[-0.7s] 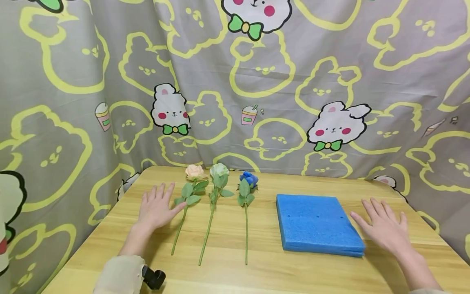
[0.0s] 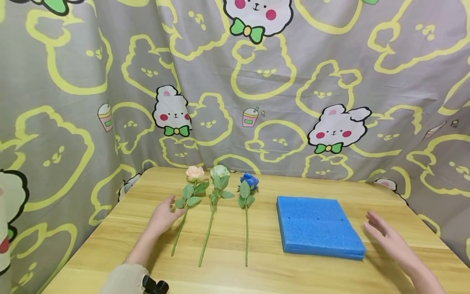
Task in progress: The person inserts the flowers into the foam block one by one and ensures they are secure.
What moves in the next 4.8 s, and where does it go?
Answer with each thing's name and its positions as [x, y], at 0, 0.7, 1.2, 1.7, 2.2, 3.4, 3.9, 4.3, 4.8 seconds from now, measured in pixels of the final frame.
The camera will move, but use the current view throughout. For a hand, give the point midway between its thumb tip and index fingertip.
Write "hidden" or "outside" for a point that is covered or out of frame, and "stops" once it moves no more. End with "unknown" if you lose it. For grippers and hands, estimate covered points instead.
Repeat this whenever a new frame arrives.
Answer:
peach artificial rose: [188, 200] [188, 200] [188, 200] [190, 201] [189, 200] [198, 188] [214, 178] [234, 172] [255, 167]
left hand: [178, 203] [183, 211] [183, 215] [184, 219] [185, 219] [195, 210] [210, 202] [232, 198] [254, 196]
right hand: [371, 219] [362, 227] [360, 231] [358, 239] stops

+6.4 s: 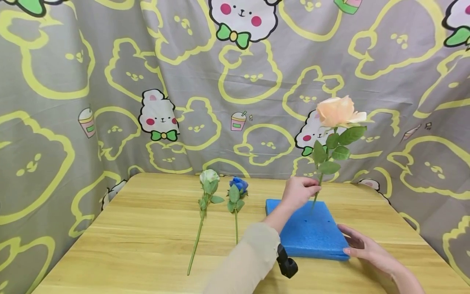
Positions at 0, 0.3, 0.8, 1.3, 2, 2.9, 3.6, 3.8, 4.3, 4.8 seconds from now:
peach artificial rose: [327, 158] [338, 164] [341, 173] [344, 173] [351, 182] [348, 185] stops
left hand: [323, 188] [336, 191] [339, 196] [341, 198] [344, 205] [341, 210] [333, 207] [327, 203] [304, 190] [268, 184]

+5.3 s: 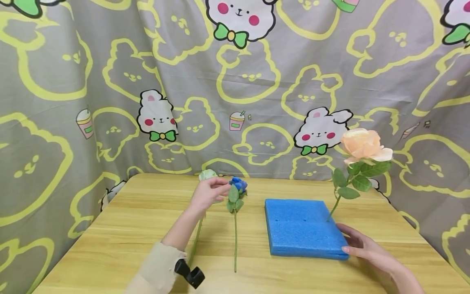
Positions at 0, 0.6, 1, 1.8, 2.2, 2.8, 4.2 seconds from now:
pale green artificial rose: [203, 213] [203, 213] [203, 213] [204, 212] [204, 214] [205, 201] [247, 169]
left hand: [230, 186] [197, 207] [195, 217] [201, 225] [202, 228] [204, 216] [249, 198]

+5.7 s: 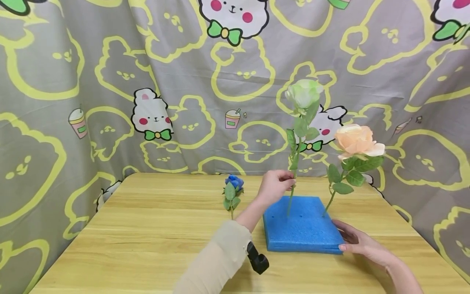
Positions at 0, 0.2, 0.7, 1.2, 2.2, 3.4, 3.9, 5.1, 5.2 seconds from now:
pale green artificial rose: [297, 149] [303, 149] [313, 158] [315, 162] [314, 168] [312, 163] stops
left hand: [298, 180] [304, 181] [312, 186] [312, 191] [311, 198] [276, 199] [255, 193] [229, 216] [230, 218]

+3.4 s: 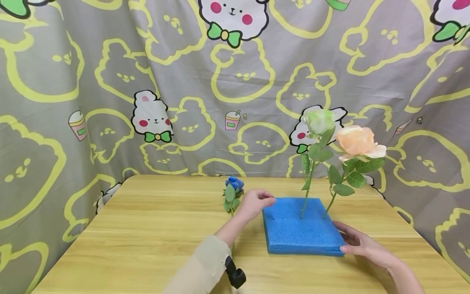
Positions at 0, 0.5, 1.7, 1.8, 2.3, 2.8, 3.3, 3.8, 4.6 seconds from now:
blue artificial rose: [232, 211] [232, 211] [232, 211] [232, 211] [232, 211] [234, 210] [236, 211] [233, 206] [237, 189]
left hand: [277, 200] [255, 195] [229, 218] [230, 220] [233, 222] [234, 223] [234, 225] [234, 221] [238, 205]

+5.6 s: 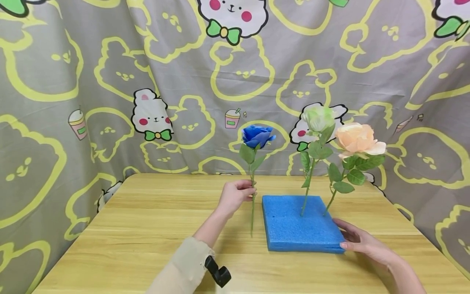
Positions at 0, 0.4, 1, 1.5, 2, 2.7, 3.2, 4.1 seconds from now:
blue artificial rose: [253, 171] [258, 167] [268, 165] [277, 166] [278, 168] [281, 171] [279, 174] [283, 179]
left hand: [256, 188] [262, 182] [273, 180] [280, 183] [281, 184] [282, 187] [281, 191] [283, 198]

